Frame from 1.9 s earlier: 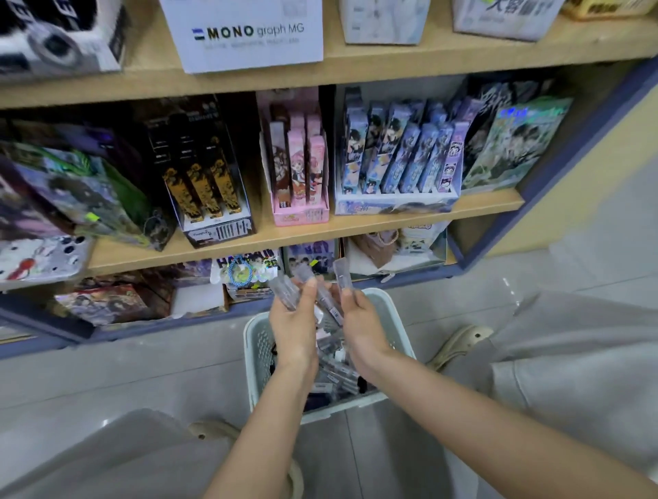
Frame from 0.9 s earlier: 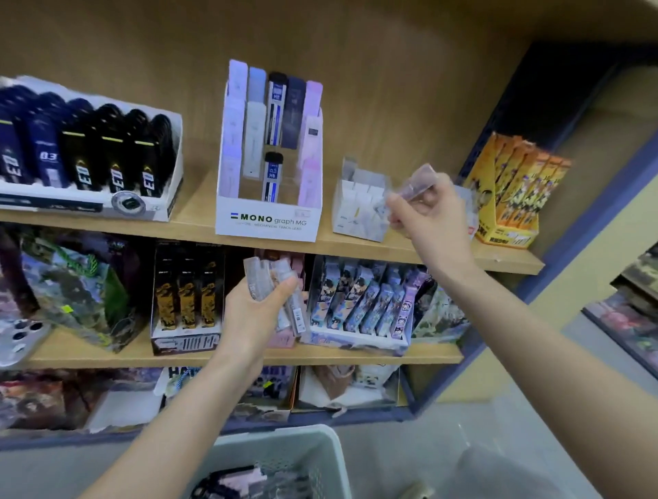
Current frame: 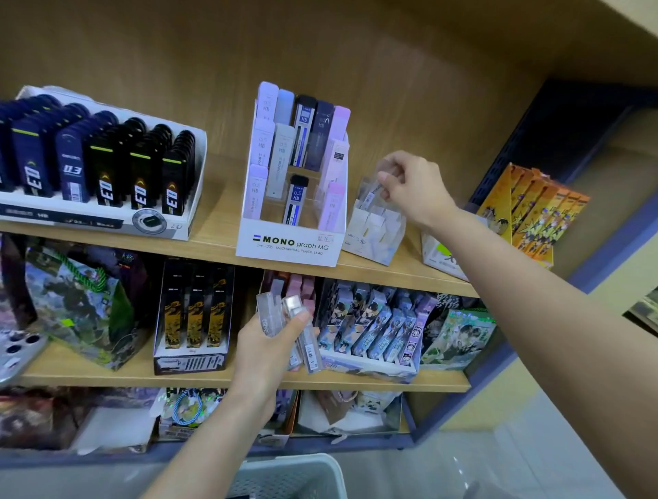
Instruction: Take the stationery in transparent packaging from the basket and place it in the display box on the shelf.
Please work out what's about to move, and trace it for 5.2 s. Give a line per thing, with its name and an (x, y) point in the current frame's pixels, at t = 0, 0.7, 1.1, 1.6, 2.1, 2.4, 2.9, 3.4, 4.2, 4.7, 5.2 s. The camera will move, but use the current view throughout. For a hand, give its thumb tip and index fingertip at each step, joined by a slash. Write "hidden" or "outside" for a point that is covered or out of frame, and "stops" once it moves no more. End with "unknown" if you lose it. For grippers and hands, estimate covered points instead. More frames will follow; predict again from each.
clear pencil lead case: (308, 348) (312, 350) (317, 348) (309, 357) (318, 346) (383, 266) (395, 183) (383, 203) hidden hidden hidden
clear pencil lead case: hidden hidden hidden hidden hidden (302, 339) (303, 341) (314, 339) (338, 343) (415, 196) (387, 207)
bunch of clear pencil lead cases: (277, 319) (281, 323) (283, 326) (274, 336) (278, 338) (275, 337) (277, 339) (283, 338) (289, 349) (295, 352) (295, 335)
left hand: (304, 310)/(303, 304) (309, 314)/(308, 311) (312, 314)/(313, 313) (305, 325)/(303, 322) (314, 330)/(308, 325) (302, 323)/(303, 318) (302, 331)/(303, 326) (314, 328)/(315, 326) (315, 338)/(317, 338) (311, 335)/(312, 331) (321, 327)/(322, 326)
right hand: (382, 172)/(376, 172) (383, 203)/(382, 192) (400, 193)/(397, 186) (303, 350)/(310, 336) (308, 344)/(319, 339) (373, 266)/(386, 227) (408, 166)/(397, 155) (384, 198)/(385, 187) (351, 314)/(344, 323) (444, 180)/(440, 177) (390, 199)/(386, 193)

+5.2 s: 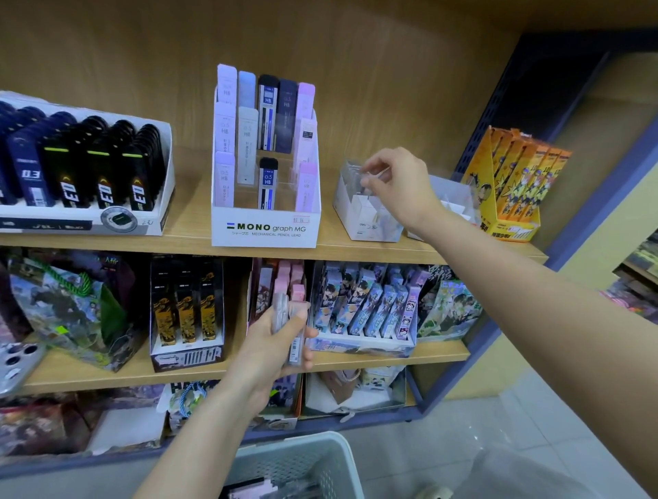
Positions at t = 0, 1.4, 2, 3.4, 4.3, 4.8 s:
clear pencil lead case: (297, 334) (377, 171) (363, 180) hidden hidden hidden
clear pencil lead case: hidden hidden (300, 314) (368, 202) (367, 203) hidden
bunch of clear pencil lead cases: (282, 319) (283, 315) (281, 308) (292, 298) (317, 305) (378, 182)
left hand: (307, 309)/(309, 308) (297, 301)/(298, 304) (303, 302)/(314, 302) (294, 298)/(298, 311) (314, 314)/(319, 314) (297, 237)/(301, 212)
right hand: (366, 174)/(361, 169) (394, 149)/(390, 147) (364, 178)/(364, 170) (363, 190)/(362, 183) (330, 289)/(326, 294) (388, 160)/(383, 157)

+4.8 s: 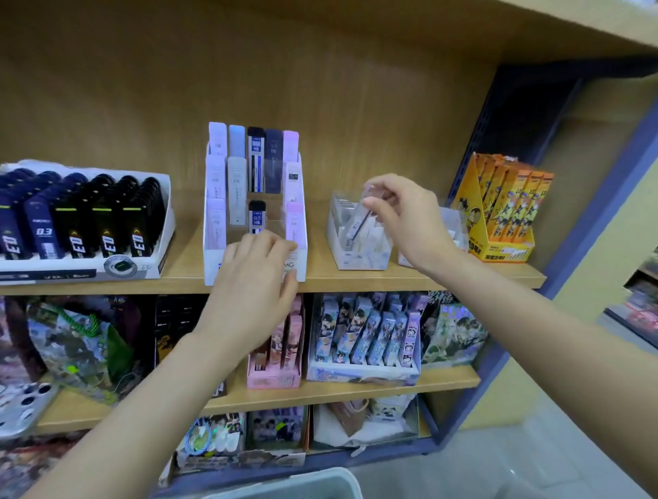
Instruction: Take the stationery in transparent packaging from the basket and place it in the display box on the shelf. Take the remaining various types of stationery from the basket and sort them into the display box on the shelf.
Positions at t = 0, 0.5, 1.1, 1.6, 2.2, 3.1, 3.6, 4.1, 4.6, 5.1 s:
bunch of clear pencil lead cases: (361, 216) (352, 230) (350, 229) hidden hidden hidden hidden hidden hidden hidden
left hand: (285, 272)/(289, 248) (274, 281)/(279, 252) (237, 460)/(238, 453) outside/(194, 493) outside outside outside outside outside outside
right hand: (368, 196)/(363, 193) (355, 217)/(351, 207) (339, 366)/(339, 366) outside outside outside outside outside outside outside

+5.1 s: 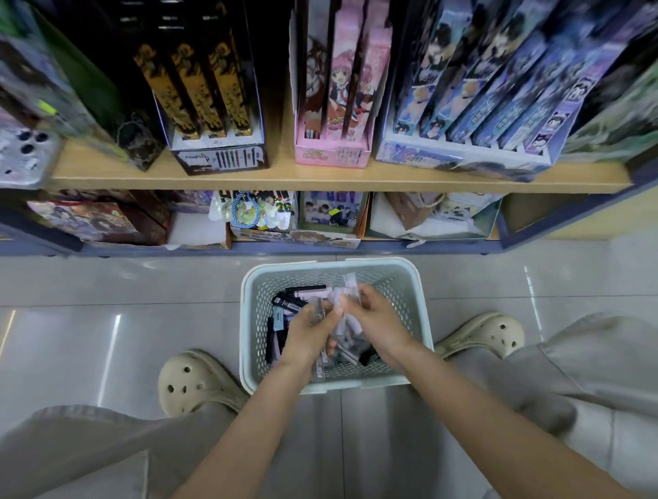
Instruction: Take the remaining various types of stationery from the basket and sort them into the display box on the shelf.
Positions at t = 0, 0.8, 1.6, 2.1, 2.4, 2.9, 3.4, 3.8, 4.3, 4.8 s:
clear pencil lead case: (352, 295) (391, 250) hidden outside hidden hidden hidden hidden hidden hidden
clear pencil lead case: hidden (370, 265) (421, 5) outside (391, 9) outside hidden hidden hidden hidden
clear pencil lead case: hidden hidden hidden hidden hidden hidden (406, 17) (400, 21) (454, 8) hidden
clear pencil lead case: hidden hidden hidden hidden hidden hidden hidden hidden (367, 32) (424, 13)
bunch of clear pencil lead cases: (320, 329) (337, 306) (346, 92) (331, 83) (332, 93) (347, 103) (338, 85) (333, 93) (347, 116) (384, 115)
left hand: (342, 308)/(341, 311) (374, 259)/(365, 292) (410, 19)/(416, 44) outside (397, 7)/(392, 34) outside/(428, 33) outside outside outside outside
right hand: (335, 294)/(335, 294) (384, 253)/(375, 250) unknown

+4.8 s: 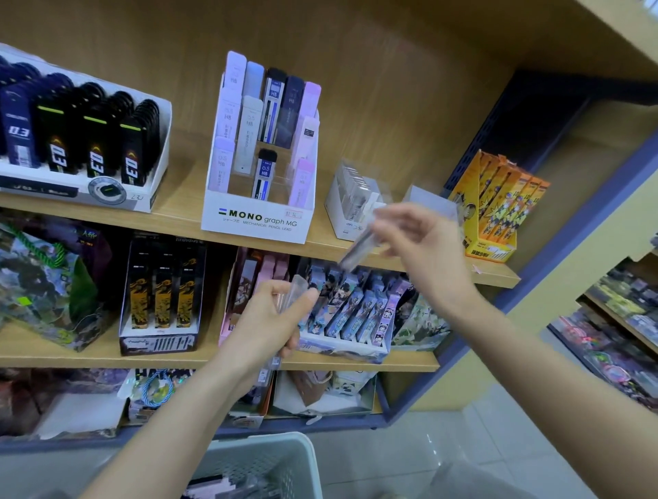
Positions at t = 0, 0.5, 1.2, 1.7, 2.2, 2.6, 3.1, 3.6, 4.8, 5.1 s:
clear pencil lead case: (362, 247) (375, 167) hidden hidden hidden hidden hidden hidden hidden hidden
clear pencil lead case: (294, 298) (309, 290) (308, 287) (308, 292) (393, 155) (373, 168) (362, 178) hidden hidden hidden
clear pencil lead case: hidden hidden hidden hidden (293, 297) (294, 289) (300, 289) (306, 293) (373, 169) (364, 182)
bunch of clear pencil lead cases: (278, 334) (279, 330) (279, 327) (275, 334) (284, 341) (269, 345) (263, 347) (266, 356) (268, 333) (278, 332)
left hand: (314, 286)/(300, 281) (319, 278)/(322, 285) (312, 277)/(310, 292) (309, 279)/(311, 293) (299, 279)/(307, 283) (298, 273)/(304, 284) (300, 273)/(311, 277) (305, 276)/(317, 295) (281, 292)/(290, 294) (289, 296)/(292, 286)
right hand: (372, 222)/(371, 211) (381, 155)/(384, 149) (384, 160)/(380, 148) (314, 273)/(313, 261) (402, 144)/(413, 135) (380, 156)/(381, 146) (367, 172)/(361, 166) (339, 241)/(335, 242) (377, 161)/(383, 152) (362, 175)/(361, 170)

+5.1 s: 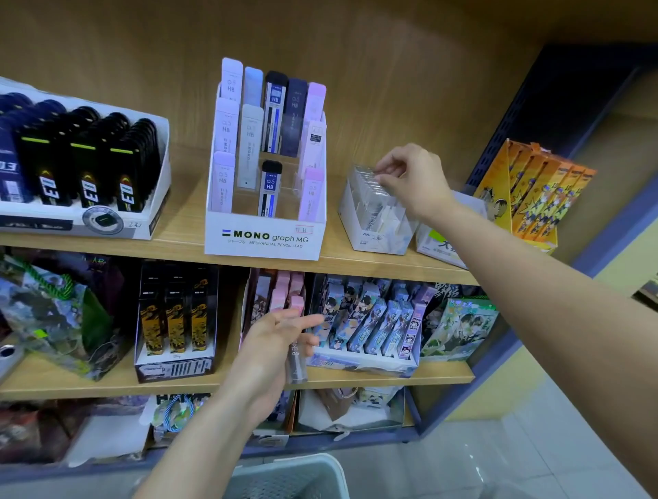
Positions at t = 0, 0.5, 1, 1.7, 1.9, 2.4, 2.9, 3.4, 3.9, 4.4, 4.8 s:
bunch of clear pencil lead cases: (295, 358) (281, 352) (313, 339) (402, 164) (387, 171) (378, 184) hidden hidden hidden hidden hidden
left hand: (305, 317)/(307, 306) (282, 306)/(294, 311) (312, 283)/(337, 284) (378, 199)/(387, 177) (374, 201)/(384, 180) (375, 200)/(386, 179) (357, 246)/(363, 230) (236, 428)/(239, 418) outside/(186, 472) (189, 493)/(186, 473) outside/(216, 484)
right hand: (377, 178)/(376, 172) (419, 203)/(428, 192) (305, 343)/(318, 340) (424, 140)/(412, 144) (395, 156)/(388, 155) (378, 179)/(376, 173) (429, 187)/(420, 182) (351, 429)/(350, 426) outside outside outside

